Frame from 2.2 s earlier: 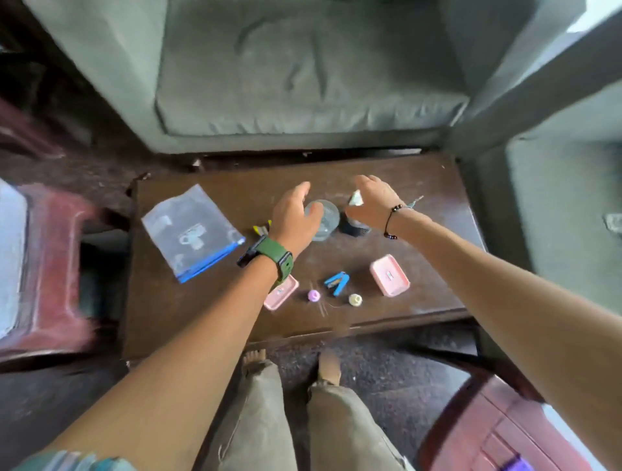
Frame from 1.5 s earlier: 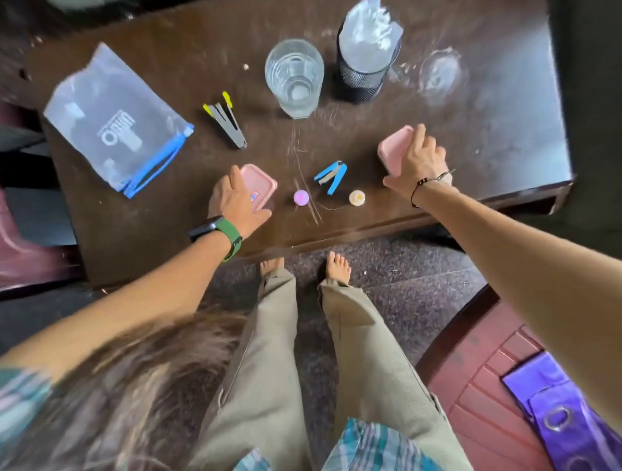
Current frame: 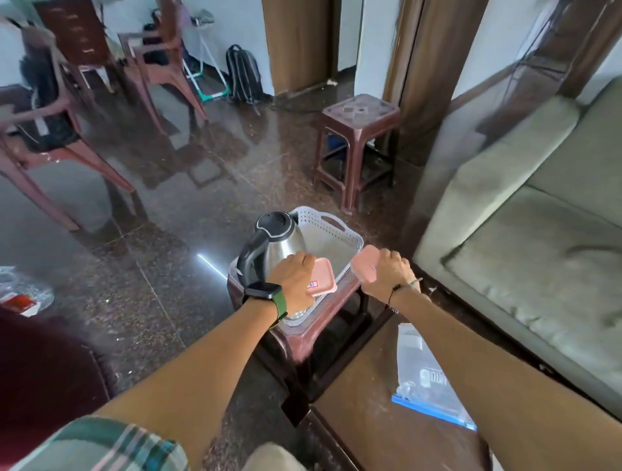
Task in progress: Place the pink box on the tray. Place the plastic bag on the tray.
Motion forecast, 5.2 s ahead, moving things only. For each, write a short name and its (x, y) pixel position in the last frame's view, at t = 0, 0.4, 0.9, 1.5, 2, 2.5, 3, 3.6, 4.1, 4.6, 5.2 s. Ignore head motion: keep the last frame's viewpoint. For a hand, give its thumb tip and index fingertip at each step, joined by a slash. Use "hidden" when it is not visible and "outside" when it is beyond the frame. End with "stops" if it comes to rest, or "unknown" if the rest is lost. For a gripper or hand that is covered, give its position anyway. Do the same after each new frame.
pink lidded box: (320, 277) (329, 259) (334, 251) (337, 264) (336, 264) (335, 266) (330, 262) stops
pink lidded box: (366, 264) (356, 243) (347, 228) (335, 239) (334, 242) (336, 242) (343, 245) stops
clear plastic bag with blue zipper: (428, 381) (428, 381) (428, 381) (428, 381) (428, 381) (428, 381) (428, 381) (436, 374) (425, 368) (433, 290) (336, 193)
left hand: (310, 294)/(311, 262) (312, 270)/(330, 248) (326, 259)/(341, 244) (337, 268)/(332, 253) (329, 257)/(327, 250) (331, 255)/(327, 246) (397, 258)/(404, 245) (421, 334)/(418, 326) (399, 358)/(393, 354) (391, 260)/(403, 255) (307, 164)/(304, 169)
right hand: (365, 283)/(383, 256) (353, 261)/(370, 243) (341, 243)/(357, 224) (334, 253)/(343, 235) (330, 247)/(341, 244) (339, 239)/(341, 237) (429, 270)/(429, 260) (508, 361)/(505, 351) (465, 376)/(466, 371) (485, 295)/(484, 282) (366, 189)/(366, 192)

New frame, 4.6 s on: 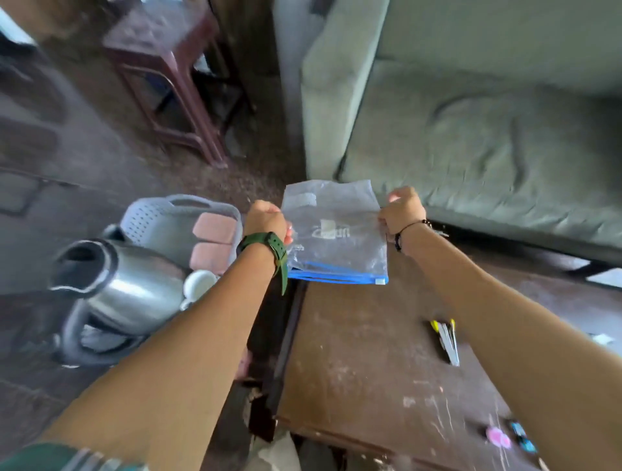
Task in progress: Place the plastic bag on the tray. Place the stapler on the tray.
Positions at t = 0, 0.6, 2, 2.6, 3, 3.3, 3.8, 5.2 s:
clear plastic bag with blue zipper: (335, 231) (130, 167) (160, 224) (163, 231) stops
grey and yellow stapler: (447, 341) (447, 341) (447, 341) (447, 341) (447, 341) (447, 341) (447, 341) (302, 283)
small blue stapler: (522, 437) (522, 437) (522, 437) (522, 437) (522, 437) (522, 437) (522, 437) (366, 313)
left hand: (273, 224)/(282, 212) (68, 145)/(74, 153) (154, 229)/(164, 216) (146, 213)/(154, 204) (213, 152)/(225, 149) (386, 236)/(386, 235) (525, 341)/(511, 335) (311, 297)/(284, 268)
right hand: (387, 212)/(380, 198) (188, 146)/(187, 151) (168, 243)/(167, 221) (176, 226)/(179, 201) (280, 184)/(288, 188) (447, 251)/(442, 261) outside/(621, 383) (359, 301)/(368, 297)

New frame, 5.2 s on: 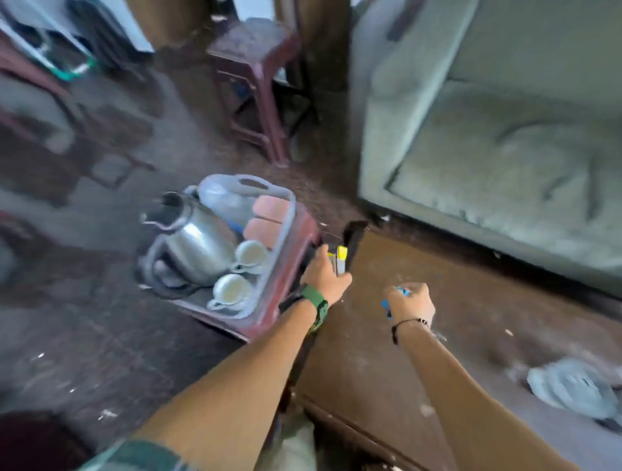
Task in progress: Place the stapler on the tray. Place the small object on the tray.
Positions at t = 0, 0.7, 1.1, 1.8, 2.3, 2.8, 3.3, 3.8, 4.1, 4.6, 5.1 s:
grey and yellow stapler: (338, 261) (205, 153) (238, 202) (235, 206) stops
small blue stapler: (394, 301) (239, 185) (239, 199) (239, 218) stops
small purple bottle: (516, 466) (516, 466) (516, 466) (516, 466) (516, 466) (516, 466) (454, 360) (390, 251) (350, 184) (189, 156) (226, 194)
small cream bottle: outside outside outside outside outside outside outside (540, 388) (411, 215) (231, 174) hidden
left hand: (344, 276)/(324, 247) (197, 163)/(194, 142) (229, 205)/(229, 197) (242, 176)/(254, 174) (479, 304)/(497, 294) (582, 468)/(591, 456) (518, 468)/(521, 463) (481, 342)/(482, 347) (345, 174)/(348, 172) (183, 150)/(183, 157) (224, 191)/(222, 192)
right hand: (390, 289)/(398, 289) (232, 174)/(240, 172) (227, 205)/(237, 208) (287, 203)/(287, 206) (549, 344)/(542, 333) outside outside (555, 396)/(542, 383) (420, 216)/(410, 212) (239, 168)/(232, 169) (245, 195)/(240, 190)

